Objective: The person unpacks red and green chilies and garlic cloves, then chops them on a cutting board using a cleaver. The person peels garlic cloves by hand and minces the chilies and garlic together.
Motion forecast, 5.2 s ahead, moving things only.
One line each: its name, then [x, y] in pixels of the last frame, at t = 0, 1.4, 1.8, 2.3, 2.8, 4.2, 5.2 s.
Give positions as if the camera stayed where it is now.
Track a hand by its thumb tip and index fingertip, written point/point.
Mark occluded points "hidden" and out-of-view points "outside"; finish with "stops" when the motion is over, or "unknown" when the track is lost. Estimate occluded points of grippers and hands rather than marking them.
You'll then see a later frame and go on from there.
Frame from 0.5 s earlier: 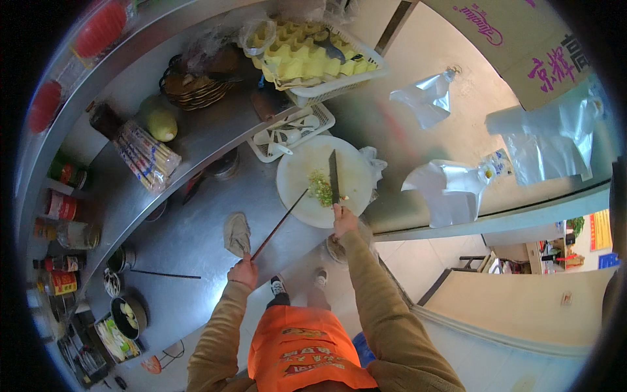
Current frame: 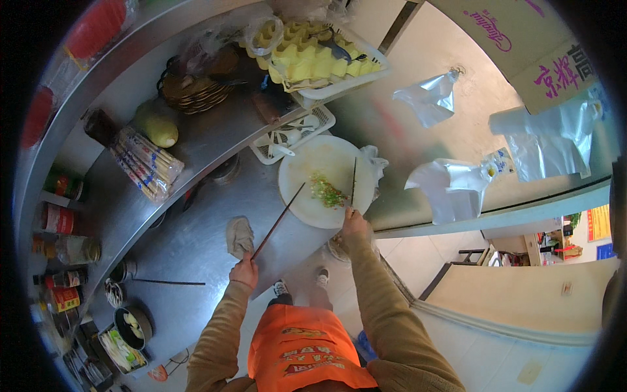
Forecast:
steel cleaver: [354, 183] [331, 192] [334, 188] [329, 181] [334, 179] [331, 175] [334, 182]
long brown chopstick: [277, 221] [265, 220] [267, 222] [281, 226] [288, 225] [296, 230] [297, 232]
left hand: [254, 263]/[249, 257] [254, 267]/[249, 265] [257, 268]/[252, 265] [264, 270]/[260, 268] [268, 268]/[264, 265] [273, 272]/[268, 268] [273, 275]/[268, 270]
right hand: [347, 207]/[352, 216] [356, 208]/[361, 217] [356, 202]/[363, 210] [334, 203]/[332, 215] [343, 202]/[349, 206] [342, 199]/[348, 201] [345, 205]/[351, 210]

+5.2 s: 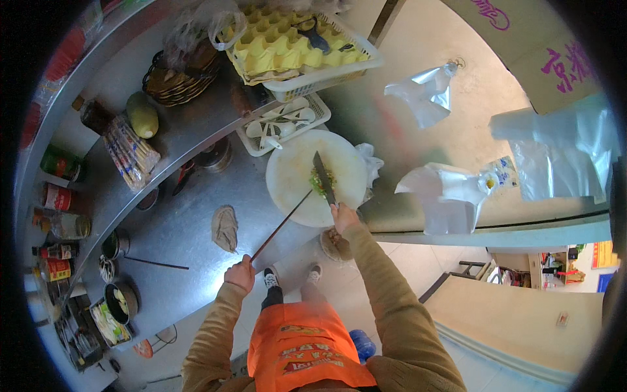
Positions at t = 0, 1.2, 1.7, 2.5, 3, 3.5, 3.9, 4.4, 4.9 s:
steel cleaver: [324, 178] [319, 174] [316, 172] [328, 173] [326, 170] [322, 171] [320, 173] [317, 171] [317, 166]
long brown chopstick: [280, 226] [272, 230] [274, 230] [274, 229] [283, 228] [274, 215] [276, 216] [273, 217] [271, 215]
left hand: [251, 267]/[247, 262] [241, 267]/[238, 263] [242, 267]/[239, 261] [245, 268]/[242, 263] [251, 266]/[249, 261] [246, 257]/[242, 253] stops
right hand: [332, 203]/[340, 209] [320, 200]/[327, 207] [316, 198]/[324, 206] [340, 196]/[349, 200] [337, 196]/[345, 198] [328, 198]/[336, 199] [324, 196]/[331, 204] [319, 193]/[324, 200] [314, 192]/[319, 205]

